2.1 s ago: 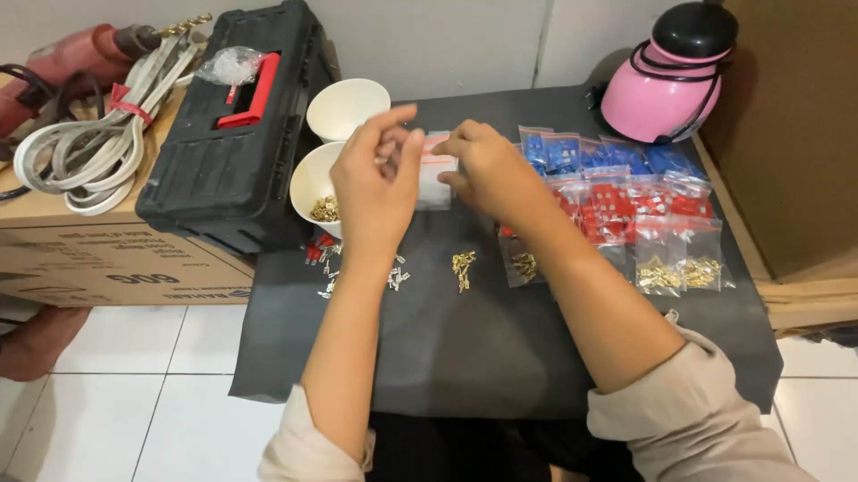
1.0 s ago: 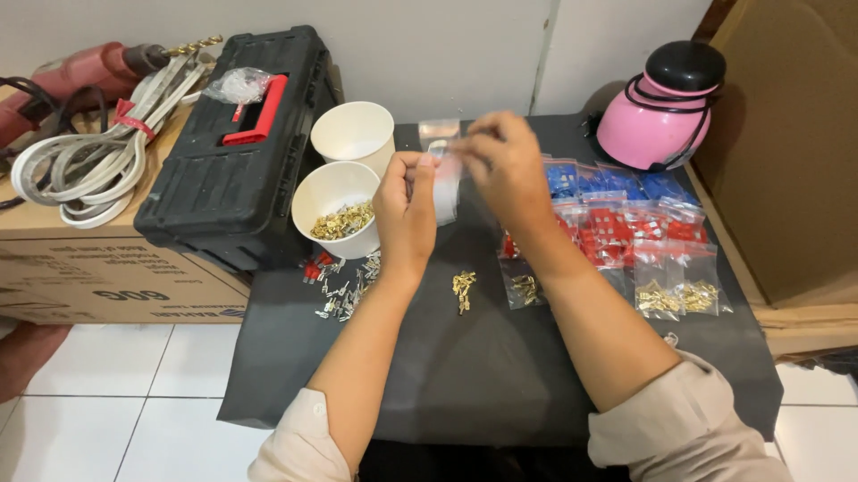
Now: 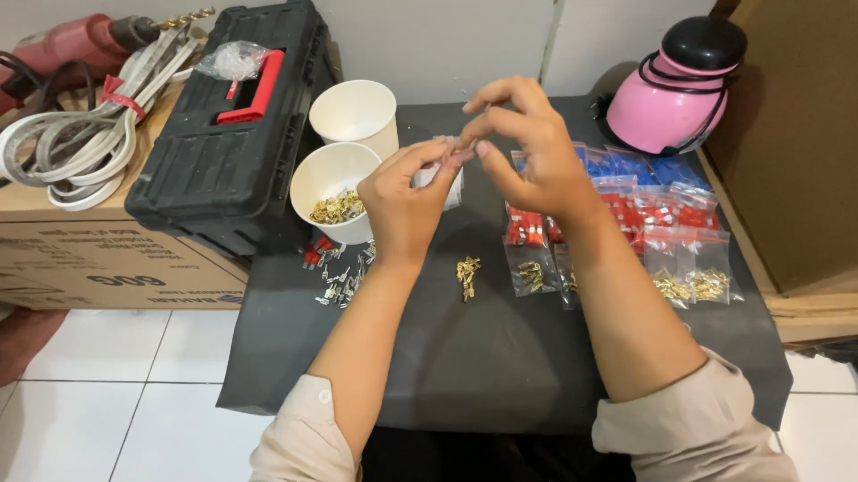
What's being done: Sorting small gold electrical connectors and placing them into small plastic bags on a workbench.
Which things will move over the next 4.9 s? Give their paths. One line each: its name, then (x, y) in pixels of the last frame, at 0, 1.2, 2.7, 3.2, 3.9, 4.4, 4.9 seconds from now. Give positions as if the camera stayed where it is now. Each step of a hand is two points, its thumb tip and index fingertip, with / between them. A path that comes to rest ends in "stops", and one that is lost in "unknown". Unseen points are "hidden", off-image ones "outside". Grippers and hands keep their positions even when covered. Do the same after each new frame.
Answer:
small clear zip bag: (456, 151) (491, 160) (468, 159) (451, 143) (457, 143) (470, 153) (465, 147)
left hand: (448, 155)/(449, 150) (478, 165)/(457, 124) (468, 150)/(460, 128) (440, 138)/(425, 112) (443, 137)/(430, 111) (460, 149)/(447, 123) (455, 146)/(439, 117)
right hand: (481, 142)/(464, 149) (517, 170)/(513, 152) (493, 190)/(502, 122) (470, 186)/(455, 160) (476, 158)/(466, 148) (476, 159)/(475, 160) (498, 272)/(488, 248)

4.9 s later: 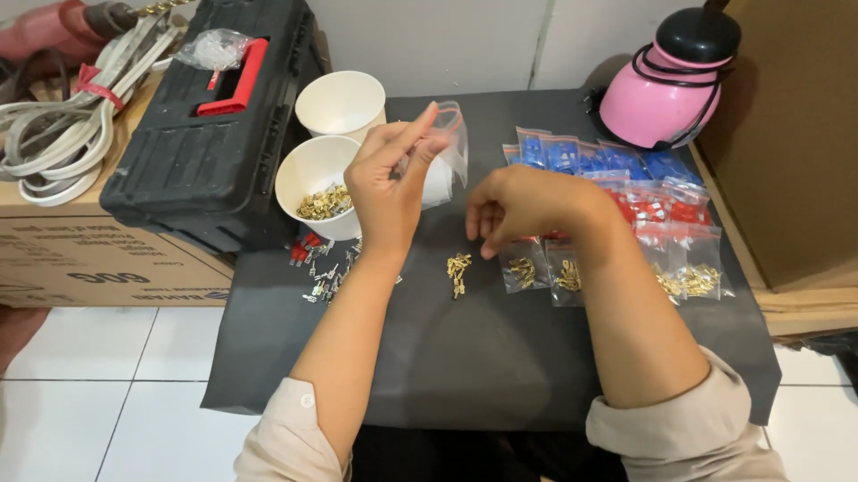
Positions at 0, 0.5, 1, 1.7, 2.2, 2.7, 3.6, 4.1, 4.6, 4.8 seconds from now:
small clear zip bag: (453, 139) (458, 144) (450, 140) (454, 148) (454, 145) (472, 167) (454, 145) (445, 145) (444, 141) (441, 138)
gold connector: hidden (465, 261) (465, 248) (465, 196) (454, 185) (475, 140) (457, 157) hidden hidden hidden
gold connector: hidden hidden hidden hidden (461, 253) (461, 253) (461, 253) (461, 253) (456, 252) (459, 221)
left hand: (443, 138)/(426, 108) (457, 142)/(441, 112) (448, 137)/(433, 106) (456, 146)/(442, 115) (457, 146)/(444, 117) (467, 162)/(470, 139) (444, 142)/(432, 118) (441, 137)/(428, 115) (439, 138)/(426, 110) (436, 137)/(422, 107)
right hand: (488, 267)/(478, 244) (477, 271)/(472, 258) (476, 255)/(474, 248) (468, 206)/(459, 195) (462, 190)/(452, 180) (493, 122)/(481, 126) (469, 207)/(480, 211) (468, 225)/(465, 224) (470, 257)/(461, 250) (465, 221)/(459, 219)

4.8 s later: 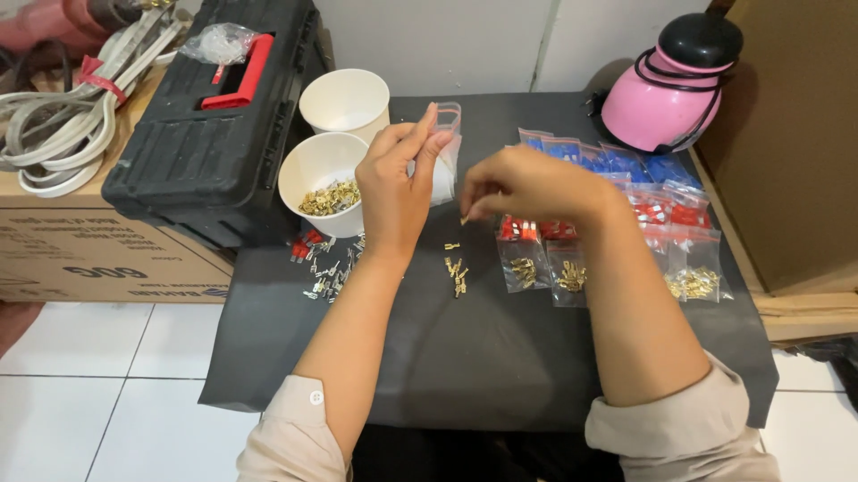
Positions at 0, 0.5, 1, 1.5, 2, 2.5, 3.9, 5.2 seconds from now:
small clear zip bag: (448, 137) (470, 155) (453, 145) (458, 148) (475, 157) (476, 160) (455, 148) (471, 163)
gold connector: (464, 220) (473, 127) hidden hidden hidden hidden hidden hidden
gold connector: (452, 246) (452, 246) (452, 246) (454, 241) (504, 124) (480, 130) hidden hidden
gold connector: hidden hidden hidden hidden (447, 263) (447, 263) (452, 263) (477, 131)
left hand: (443, 136)/(430, 105) (462, 151)/(465, 124) (454, 142)/(442, 113) (458, 144)/(446, 115) (469, 154)/(470, 128) (468, 152)/(475, 127) (457, 148)/(449, 120) (462, 150)/(469, 132)
right hand: (470, 219)/(463, 217) (490, 118)/(483, 121) (487, 196)/(479, 189) (460, 254)/(465, 247) (531, 116)/(515, 120) (502, 122)/(491, 129) (458, 261)/(458, 240) (486, 135)/(478, 145)

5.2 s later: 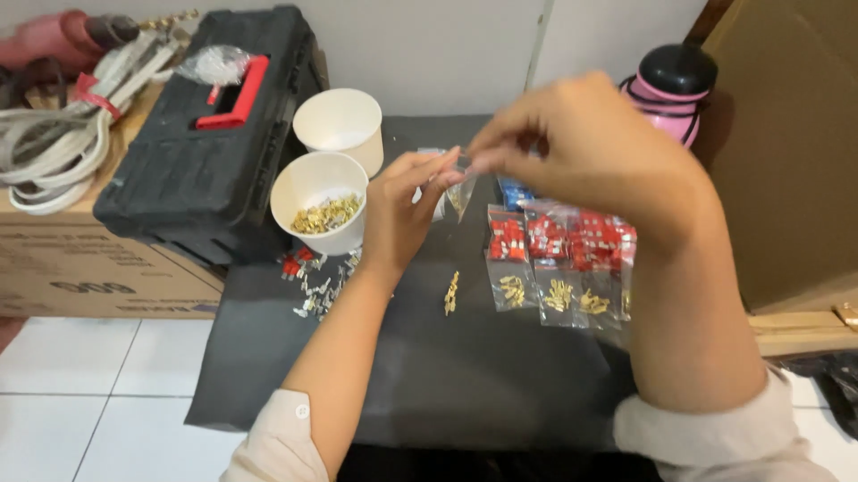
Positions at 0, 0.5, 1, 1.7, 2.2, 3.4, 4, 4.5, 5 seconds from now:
gold connector: (456, 278) (449, 278) (454, 210) (467, 181) hidden hidden hidden hidden hidden
gold connector: hidden hidden (449, 282) (449, 282) (447, 286) (473, 182) hidden hidden hidden
gold connector: hidden hidden hidden hidden hidden (450, 294) (449, 294) (450, 281) (478, 177)
left hand: (453, 174)/(460, 156) (449, 163)/(445, 139) (453, 167)/(453, 143) (464, 178)/(466, 155) (461, 175)/(460, 153) (465, 183)/(469, 160) stops
right hand: (476, 162)/(468, 171) (455, 283)/(455, 275) (474, 208)/(464, 208) (488, 177)/(474, 182) (449, 283)/(447, 288) (477, 179)/(477, 175) (449, 295)/(451, 290) (452, 286)/(454, 283) (487, 174)/(488, 174)

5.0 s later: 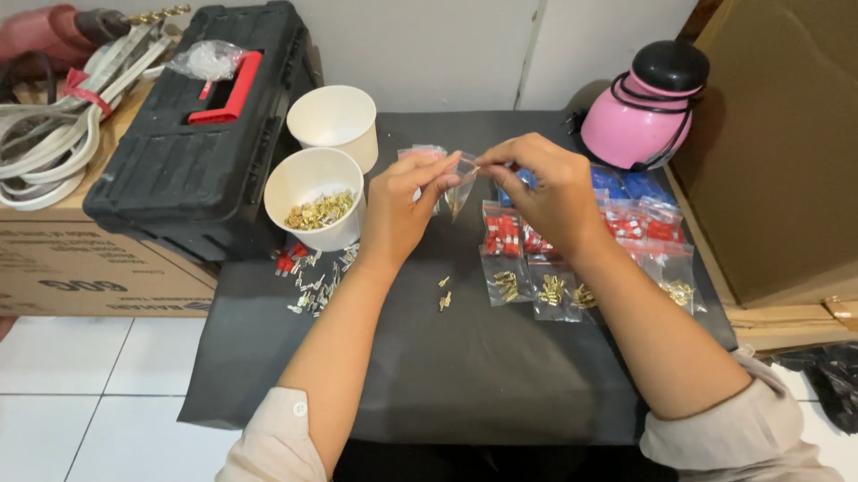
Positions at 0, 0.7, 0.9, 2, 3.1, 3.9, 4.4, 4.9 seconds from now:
gold connector: (444, 281) (444, 281) (444, 281) (454, 194) hidden hidden hidden hidden
gold connector: (448, 299) (448, 299) (448, 299) (448, 299) (443, 298) (475, 170) hidden hidden
gold connector: (442, 304) (442, 304) (442, 304) (442, 304) (442, 304) (442, 304) (442, 304) (447, 215)
left hand: (457, 175)/(461, 151) (457, 174)/(461, 153) (451, 167)/(446, 145) (449, 167)/(444, 141) (458, 171)/(453, 150) (470, 185)/(473, 169) (458, 175)/(459, 154) (456, 173)/(456, 151)
right hand: (481, 167)/(482, 167) (483, 156)/(483, 162) (459, 211)/(479, 215) (462, 194)/(460, 189) (447, 296)/(449, 297) (480, 165)/(478, 165) (444, 314)/(433, 306) (459, 222)/(451, 219)

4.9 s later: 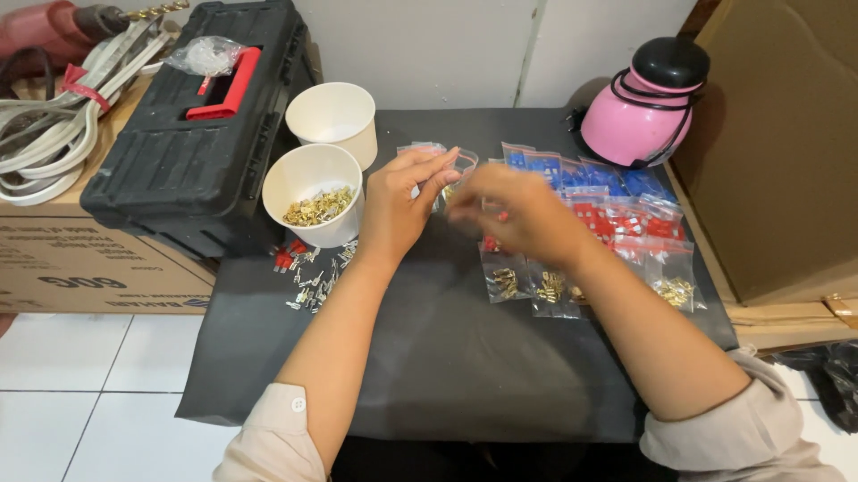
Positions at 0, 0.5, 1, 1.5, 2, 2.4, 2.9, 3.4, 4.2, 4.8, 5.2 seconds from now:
small clear zip bag: (457, 175) (466, 191) (458, 180) (460, 169) (452, 177) (452, 177) (451, 148) (460, 157) (466, 186) (462, 191) (461, 198)
gold connector: (448, 212) (470, 165) hidden hidden hidden hidden hidden hidden hidden hidden hidden
left hand: (456, 170)/(457, 148) (466, 178)/(468, 162) (463, 172)/(457, 150) (460, 172)/(453, 152) (443, 159)/(455, 139) (424, 151)/(453, 132) (466, 186)/(459, 153) (461, 184)/(456, 161) (456, 170)/(448, 156) (456, 171)/(450, 171) (460, 183)/(461, 180)
right hand: (460, 219)/(452, 215) (476, 156)/(477, 154) (473, 170)/(490, 186) (433, 227)/(427, 209) (503, 154)/(490, 135) (464, 196)/(467, 166) (468, 176)/(473, 155) (462, 187)/(467, 167) (476, 170)/(478, 164) (477, 173)/(485, 176) (472, 184)/(475, 182)

